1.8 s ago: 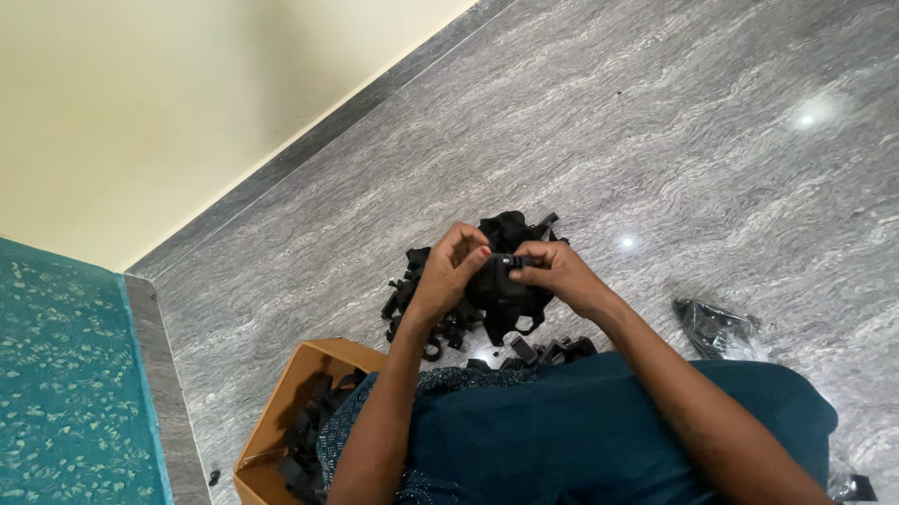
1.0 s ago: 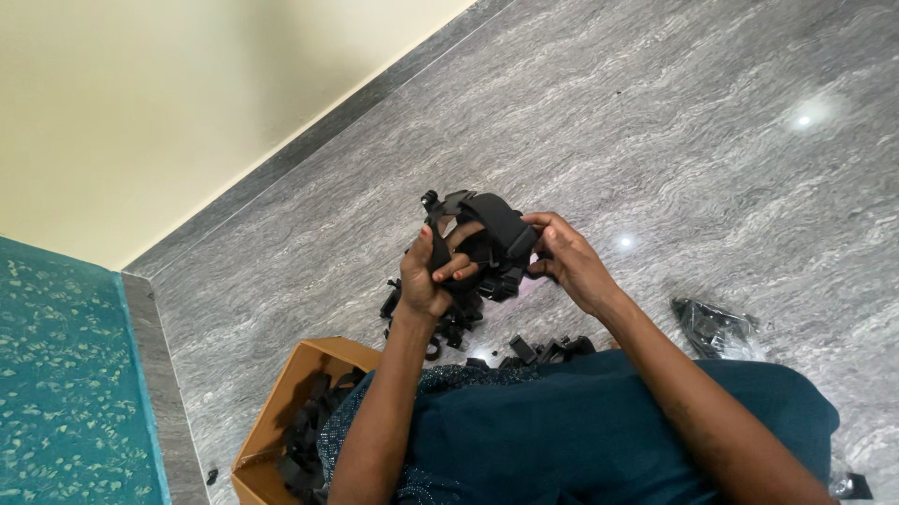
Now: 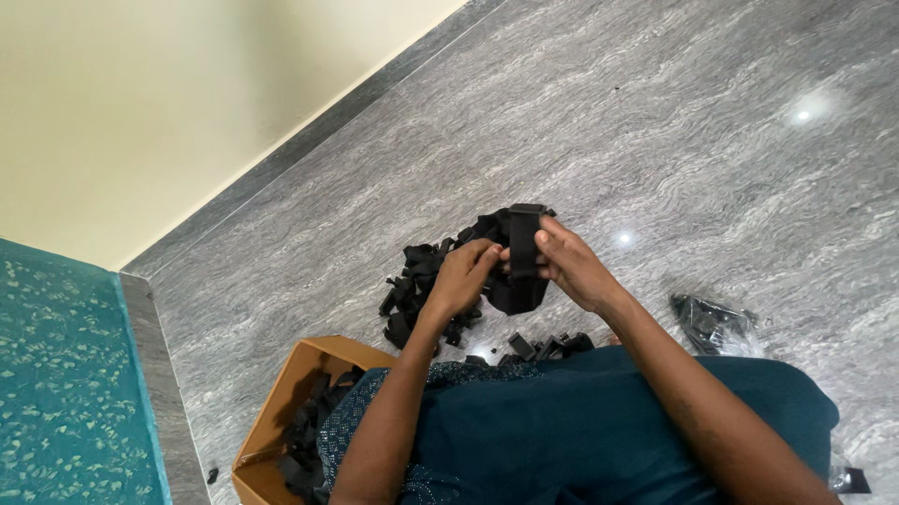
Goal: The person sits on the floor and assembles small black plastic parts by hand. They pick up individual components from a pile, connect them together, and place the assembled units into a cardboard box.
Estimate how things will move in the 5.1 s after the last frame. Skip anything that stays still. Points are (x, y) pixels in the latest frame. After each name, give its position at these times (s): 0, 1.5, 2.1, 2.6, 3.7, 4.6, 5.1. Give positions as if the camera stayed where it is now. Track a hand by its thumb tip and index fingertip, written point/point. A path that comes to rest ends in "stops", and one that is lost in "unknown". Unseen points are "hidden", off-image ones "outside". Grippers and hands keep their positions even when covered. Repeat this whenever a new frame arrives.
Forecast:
black elastic head strap with plastic mount: (520, 257) (504, 263) (508, 256) (505, 244) (504, 252) (503, 246) (504, 259)
left hand: (496, 248)/(499, 249) (500, 246)/(484, 233) (507, 260)/(499, 235) (505, 251)/(492, 216) (488, 252)/(492, 223) (495, 252)/(492, 225) (513, 270)/(509, 232)
right hand: (540, 232)/(516, 226) (522, 244)/(515, 225) (523, 263)/(510, 233) (523, 256)/(526, 252) (517, 265)/(514, 228) (525, 262)/(521, 221) (507, 287)/(503, 243)

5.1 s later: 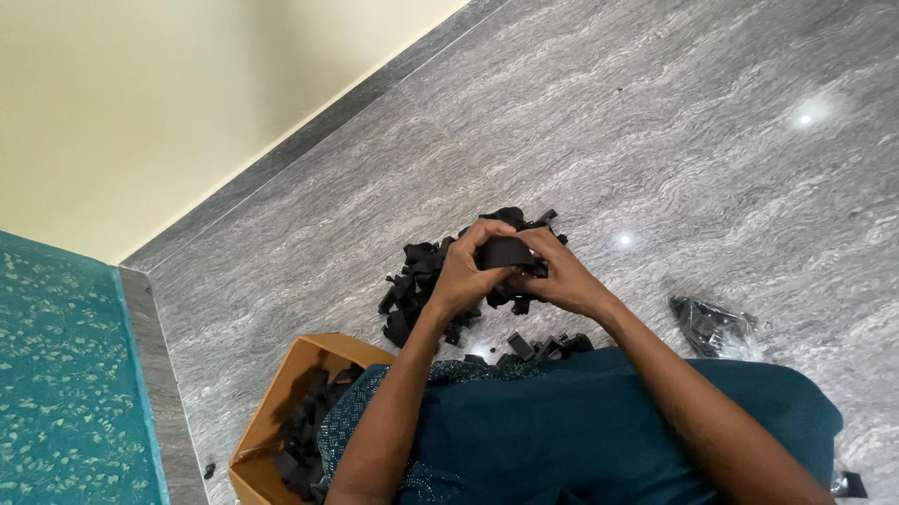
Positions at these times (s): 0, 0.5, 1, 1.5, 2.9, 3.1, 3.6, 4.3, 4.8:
black elastic head strap with plastic mount: (507, 258) (535, 258) (545, 256) (487, 251) (512, 264) (517, 272) (520, 275) (514, 271) (507, 271)
left hand: (516, 269)/(513, 232) (498, 256)/(486, 233) (531, 266)/(524, 254) (468, 232)/(466, 217) (497, 259)/(506, 235) (500, 263)/(510, 243) (504, 254)/(507, 248) (509, 285)/(510, 245) (494, 265)/(502, 237)
right hand: (509, 287)/(506, 242) (538, 263)/(533, 233) (549, 250)/(550, 221) (516, 296)/(492, 260) (523, 269)/(530, 260) (527, 272)/(531, 262) (512, 259)/(517, 266) (519, 269)/(516, 269) (511, 274)/(515, 272)

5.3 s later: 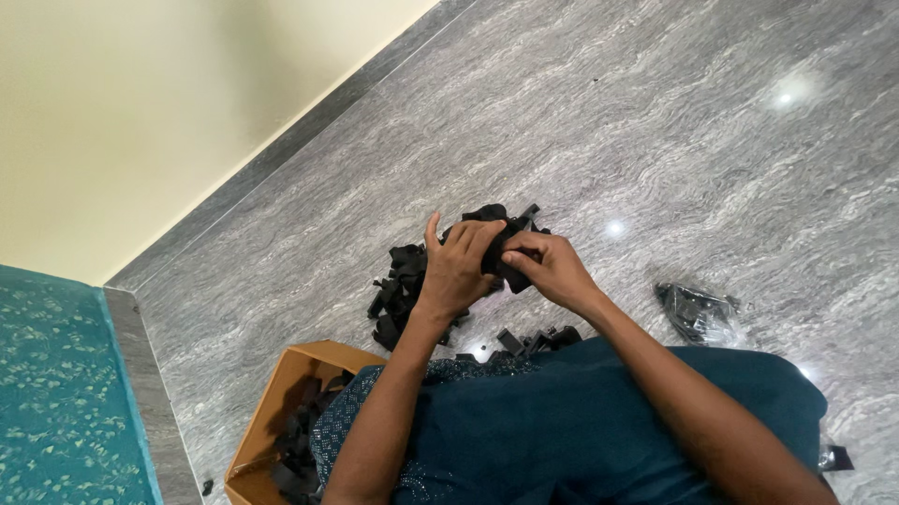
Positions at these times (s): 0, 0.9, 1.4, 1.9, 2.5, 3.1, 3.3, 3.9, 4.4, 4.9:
black elastic head strap with plastic mount: (501, 258) (498, 263) (499, 262) (503, 263) (511, 259) (507, 256) (505, 258) (504, 258) (502, 259) (503, 286)
left hand: (495, 266)/(501, 224) (489, 259)/(501, 233) (495, 270)/(497, 230) (502, 272)/(502, 230) (496, 272)/(502, 231) (495, 264)/(492, 232) (493, 266)/(492, 232) (495, 265)/(492, 234) (497, 265)/(493, 234) (472, 244)/(479, 250)
right hand: (505, 257)/(503, 258) (497, 265)/(496, 264) (500, 271)/(499, 273) (502, 269)/(503, 272) (512, 247)/(509, 249) (514, 241)/(508, 254) (508, 245)/(507, 259) (508, 244)/(509, 259) (504, 250)/(509, 265) (542, 243)/(530, 251)

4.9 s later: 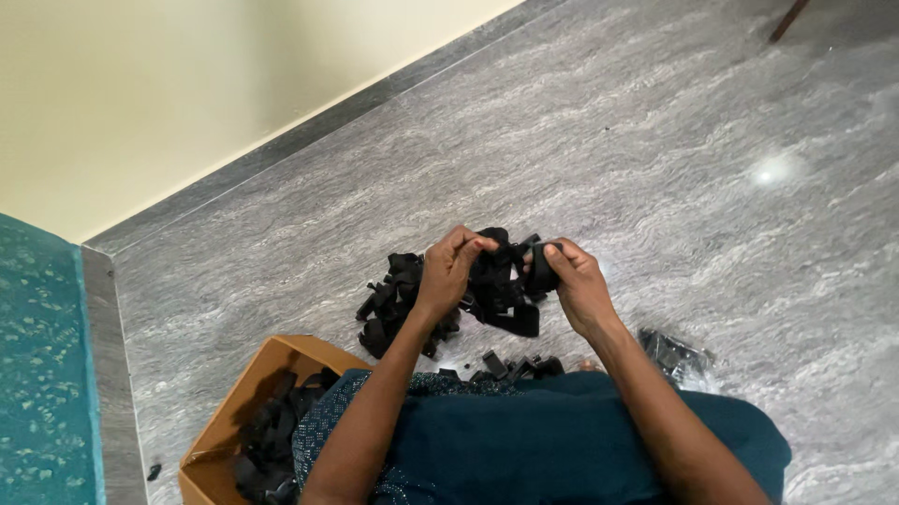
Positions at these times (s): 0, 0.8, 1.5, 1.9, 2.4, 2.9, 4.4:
black elastic head strap with plastic mount: (508, 285) (520, 283) (514, 423) (507, 355) (481, 289) (516, 247) (504, 257)
left hand: (484, 241)/(488, 248) (472, 266)/(518, 276) (467, 362)/(485, 344) (481, 329)/(478, 328) (451, 247)/(486, 255) (482, 234)/(474, 225) (507, 254)/(509, 240)
right hand: (549, 247)/(537, 254) (581, 279)/(566, 286) outside (575, 402)/(569, 381) (501, 292)/(492, 285) (564, 223)/(566, 222) (514, 268)/(519, 246)

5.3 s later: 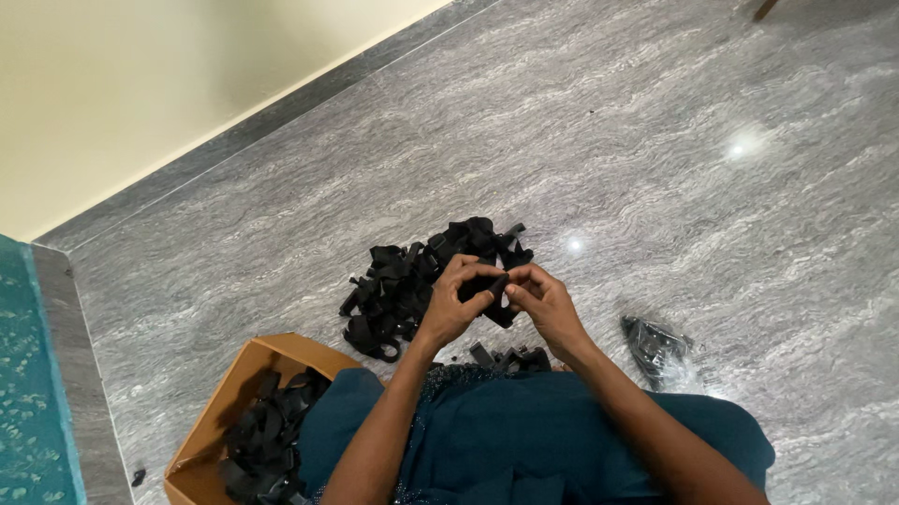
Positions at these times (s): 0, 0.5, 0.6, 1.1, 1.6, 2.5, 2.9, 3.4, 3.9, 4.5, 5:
left hand: (491, 297)/(496, 274) (488, 282)/(491, 271) (489, 281)/(492, 271) (482, 273)/(477, 275) (455, 262)/(454, 247) (491, 279)/(492, 282) (491, 277)/(491, 283) (485, 281)/(485, 272) (465, 287)/(467, 257) (478, 294)/(485, 268) (483, 292)/(492, 269)
right hand: (505, 285)/(501, 279) (506, 285)/(506, 275) (508, 282)/(512, 271) (488, 300)/(494, 288) (532, 270)/(536, 267) (520, 271)/(514, 272) (504, 293)/(504, 290) (523, 275)/(523, 274) (513, 295)/(507, 294) (503, 302)/(499, 303) (503, 294)/(504, 304)

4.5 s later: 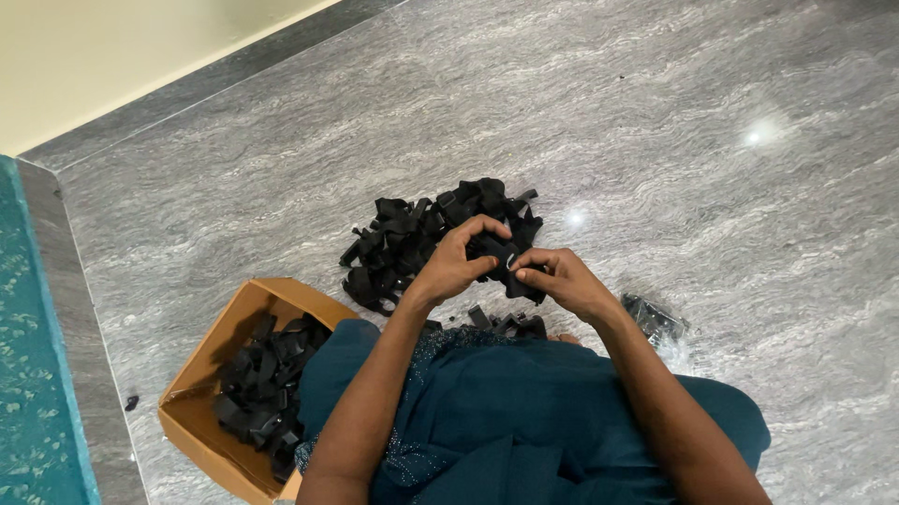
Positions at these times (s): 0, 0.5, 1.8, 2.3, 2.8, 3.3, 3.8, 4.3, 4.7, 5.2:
black elastic head strap with plastic mount: (506, 264) (509, 264) (519, 262) (519, 260) (497, 235) (507, 249) (512, 253) (504, 252) (510, 254) (514, 248)
left hand: (493, 265)/(504, 239) (499, 264)/(511, 240) (502, 268)/(518, 236) (506, 269)/(518, 239) (495, 240)/(496, 216) (497, 249)/(500, 225) (506, 262)/(507, 234) (502, 260)/(506, 230) (503, 265)/(508, 234) (511, 262)/(509, 229)
right hand: (516, 275)/(511, 277) (518, 268)/(517, 278) (531, 244)/(533, 251) (537, 235)/(538, 241) (527, 253)/(538, 225) (533, 254)/(533, 223) (540, 242)/(540, 232) (517, 264)/(506, 246) (536, 265)/(516, 239) (539, 250)/(531, 236)

